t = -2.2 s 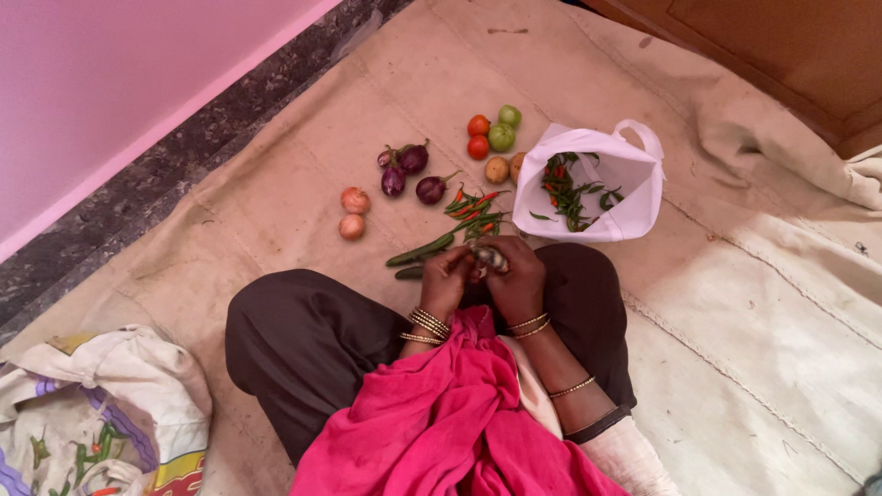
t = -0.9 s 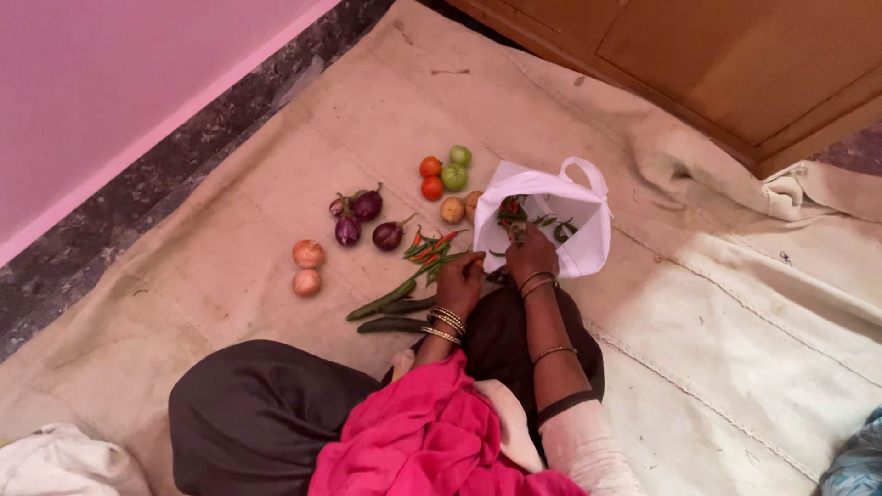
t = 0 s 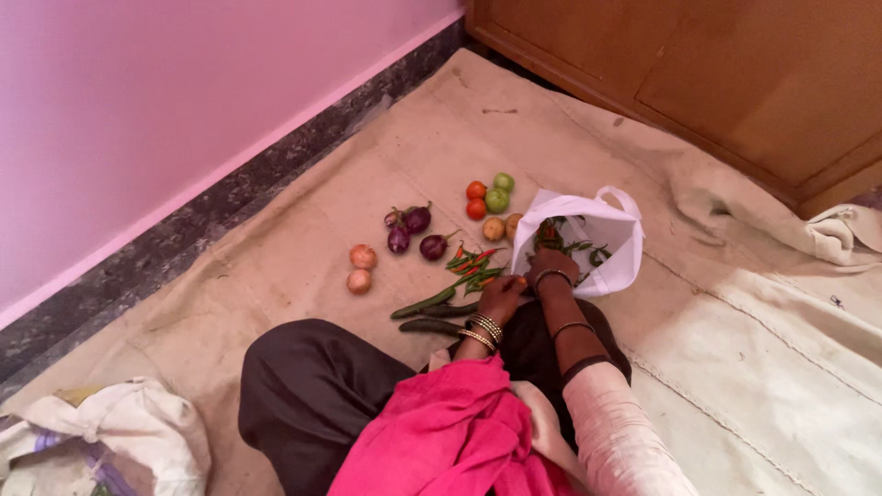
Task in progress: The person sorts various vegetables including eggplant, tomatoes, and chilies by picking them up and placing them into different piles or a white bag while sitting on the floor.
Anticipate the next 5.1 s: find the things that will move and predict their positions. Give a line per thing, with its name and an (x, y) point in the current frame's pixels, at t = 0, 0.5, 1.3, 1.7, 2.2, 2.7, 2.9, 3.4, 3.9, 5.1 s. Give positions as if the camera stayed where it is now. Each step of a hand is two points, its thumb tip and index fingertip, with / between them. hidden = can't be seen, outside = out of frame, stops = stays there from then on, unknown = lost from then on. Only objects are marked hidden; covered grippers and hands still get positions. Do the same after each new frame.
small checkered cloth: (515, 285) (487, 308) (486, 307) (483, 306) (476, 310) (474, 307) (479, 307) (474, 308) stops
green chili: hidden (474, 300) (466, 297) (463, 296) (460, 298) (458, 294) (463, 294) (460, 293) (458, 298) (452, 299)
left hand: (524, 280)/(522, 278) (473, 298)/(480, 284) (466, 303)/(467, 288) (463, 304)/(464, 288) (463, 303)/(467, 292) (461, 303)/(464, 291) (465, 305)/(469, 292) (462, 304)/(466, 289) (461, 305)/(464, 294) (457, 303)/(462, 286)
right hand: (530, 268)/(540, 265) (480, 314)/(480, 296) (487, 306)/(486, 290) (484, 310)/(480, 287) (487, 320)/(471, 297) (484, 308)/(476, 286) (482, 313)/(473, 290) (486, 316)/(472, 293) (487, 314)/(472, 293) (479, 312)/(468, 290)

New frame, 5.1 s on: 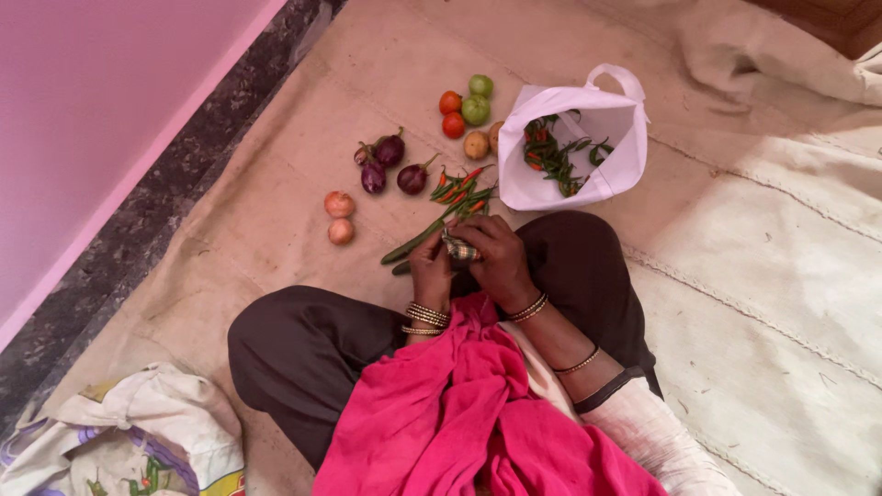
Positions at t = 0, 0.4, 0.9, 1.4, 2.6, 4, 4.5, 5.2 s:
small checkered cloth: (462, 249) (465, 244) (460, 254) (471, 245) (480, 238) (478, 242) (477, 238) (484, 230)
green chili: (445, 236) (448, 232) (447, 240) (454, 234) (464, 228) (461, 230) (460, 228) (468, 226)
right hand: (472, 250)/(454, 229) (475, 244)/(462, 222) (470, 255)/(451, 236) (476, 249)/(461, 230) (485, 243)/(472, 221) (482, 239)/(472, 220) (479, 243)/(468, 222) (491, 235)/(477, 212)

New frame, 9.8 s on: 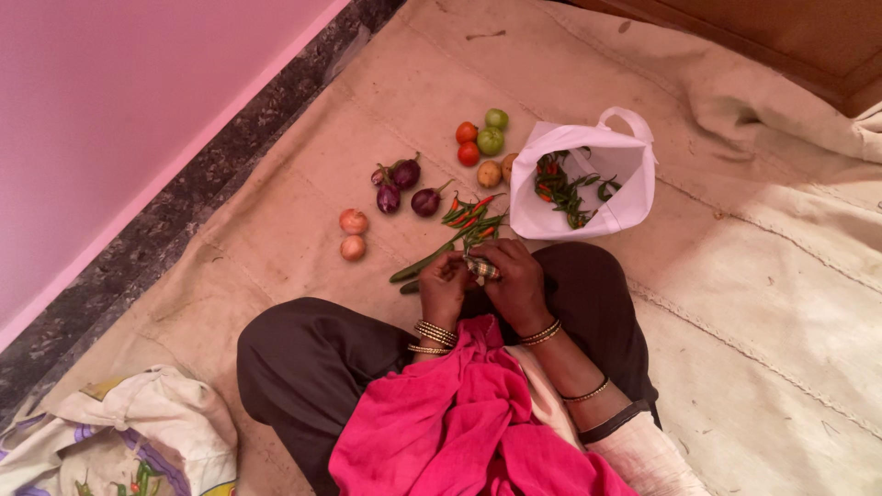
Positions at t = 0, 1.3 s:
small checkered cloth: (482, 269) (505, 227)
green chili: (466, 258) (487, 223)
left hand: (467, 263)/(469, 257) (486, 227)/(490, 216)
right hand: (485, 271)/(475, 250) (497, 230)/(506, 226)

